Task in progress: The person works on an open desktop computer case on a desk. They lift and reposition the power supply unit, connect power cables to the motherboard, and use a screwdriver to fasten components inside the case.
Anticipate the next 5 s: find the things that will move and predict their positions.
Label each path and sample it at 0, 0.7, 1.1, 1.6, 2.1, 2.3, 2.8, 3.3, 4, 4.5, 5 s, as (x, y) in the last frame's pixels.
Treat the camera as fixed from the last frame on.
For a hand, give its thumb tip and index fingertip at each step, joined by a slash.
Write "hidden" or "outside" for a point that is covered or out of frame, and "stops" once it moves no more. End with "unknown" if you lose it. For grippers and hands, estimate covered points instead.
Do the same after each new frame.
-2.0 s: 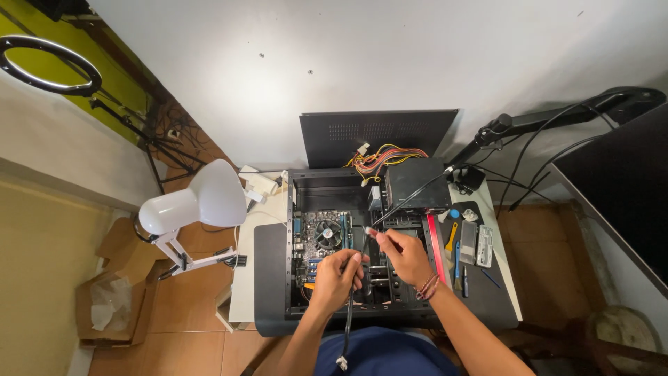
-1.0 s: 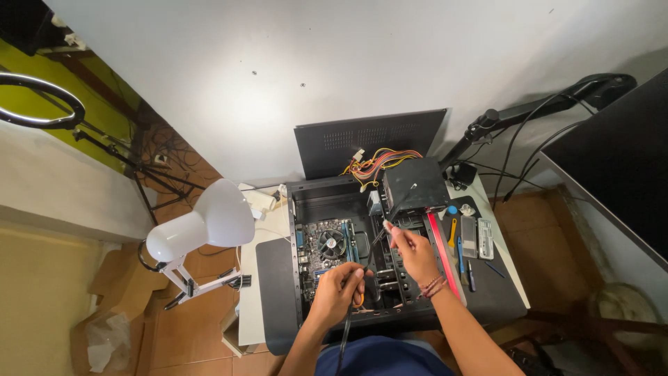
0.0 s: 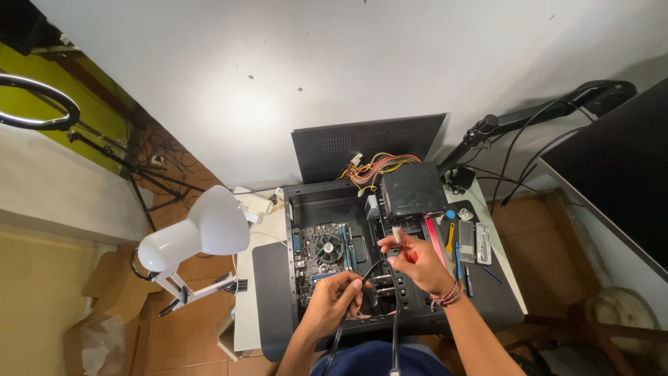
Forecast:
black SATA data cable: (367, 274) (383, 268) (382, 259) (380, 262) (369, 261) (360, 261) (355, 264) (357, 261) (362, 261) (383, 263) (385, 254)
small red-handled cleaning brush: (405, 247) (449, 223) (430, 223) (404, 233) (387, 237) (382, 240) (376, 240) (378, 239) (392, 225) (428, 225) (437, 228)
left hand: (360, 281)/(370, 288) (377, 275)/(383, 279) (400, 245)/(398, 234) (393, 254)/(392, 249) (373, 259)/(370, 259) (365, 259)/(361, 260) (358, 264)/(353, 266) (355, 265)/(351, 266) (361, 262)/(360, 265) (381, 267)/(378, 268) (407, 242)/(409, 229)
right hand: (390, 259)/(382, 244) (423, 225)/(419, 227) (407, 228)/(409, 234) (402, 236)/(396, 242) (384, 239)/(385, 252) (378, 242)/(383, 260) (369, 248)/(378, 265) (375, 240)/(381, 262) (392, 221)/(390, 245) (409, 225)/(405, 227) (421, 236)/(418, 238)

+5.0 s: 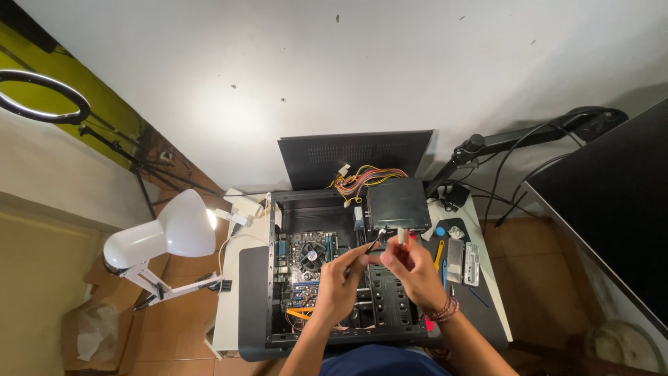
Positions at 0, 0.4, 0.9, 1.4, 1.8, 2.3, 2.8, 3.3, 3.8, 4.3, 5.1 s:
black SATA data cable: (349, 268) (307, 309) (353, 257) (318, 267) (260, 296) (263, 305) (267, 305) (270, 305) (275, 314) (281, 309) (280, 272)
small red-handled cleaning brush: (404, 247) (387, 249) (410, 230) (374, 258) (360, 260) (376, 253) (373, 249) (364, 267) (364, 270) (364, 265) (370, 269)
left hand: (370, 259)/(375, 246) (366, 260)/(374, 254) (349, 262)/(359, 252) (334, 254)/(345, 243) (342, 272)/(338, 264) (343, 271)/(340, 268) (347, 270)/(344, 268) (349, 270)/(343, 273) (348, 273)/(344, 278) (348, 276)/(343, 267) (352, 283)/(352, 269)
right hand: (387, 253)/(385, 255) (379, 249)/(385, 258) (410, 224)/(403, 244) (377, 250)/(366, 255) (355, 253)/(369, 271) (343, 264)/(363, 270) (360, 249)/(376, 261) (367, 255)/(373, 280) (368, 256)/(370, 284) (366, 249)/(373, 274) (366, 260)/(380, 273)

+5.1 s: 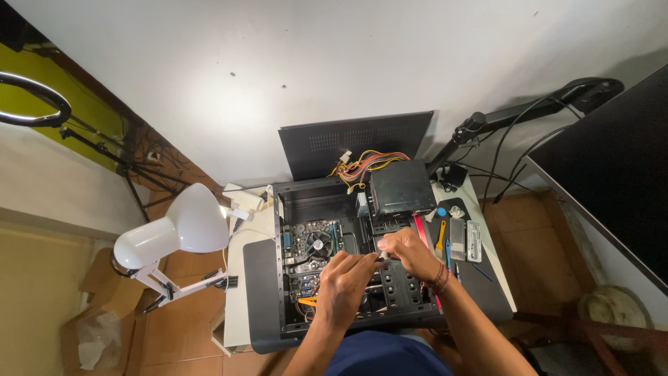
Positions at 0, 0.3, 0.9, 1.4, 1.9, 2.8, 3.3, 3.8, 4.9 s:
black SATA data cable: (303, 261) (304, 261) (301, 271) (303, 274) (303, 278) (330, 279) (333, 291) (372, 307) (333, 257)
small red-handled cleaning brush: (387, 253) (386, 256) (384, 256) (384, 248) (382, 249) (369, 275) (389, 247) (389, 263) (372, 240)
left hand: (375, 266)/(375, 252) (383, 268)/(378, 260) (381, 267)/(378, 263) (375, 259)/(366, 258) (372, 257)/(364, 255) (294, 232)/(309, 240) (260, 246)/(281, 255) (351, 254)/(348, 255) (335, 256)/(335, 264)
right hand: (383, 243)/(397, 255) (381, 246)/(399, 256) (375, 247)/(395, 260) (385, 235)/(394, 254) (381, 234)/(391, 253) (364, 287)/(354, 267) (383, 263)/(379, 254) (370, 257)/(364, 256) (349, 241)/(353, 239)

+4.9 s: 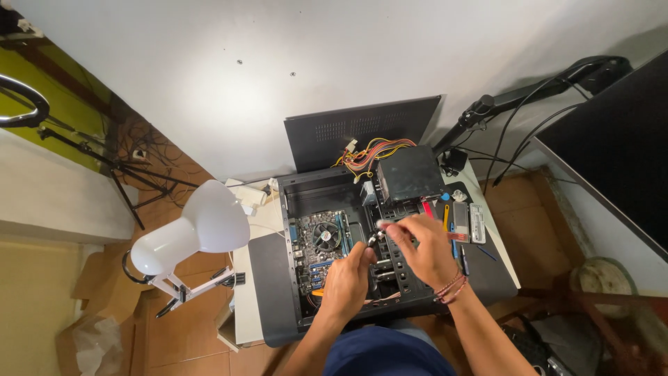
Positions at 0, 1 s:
black SATA data cable: (367, 251) (413, 317)
small red-handled cleaning brush: (409, 231) (436, 233)
left hand: (370, 249)/(369, 257) (397, 237)/(398, 263)
right hand: (386, 234)/(388, 231) (423, 232)/(425, 230)

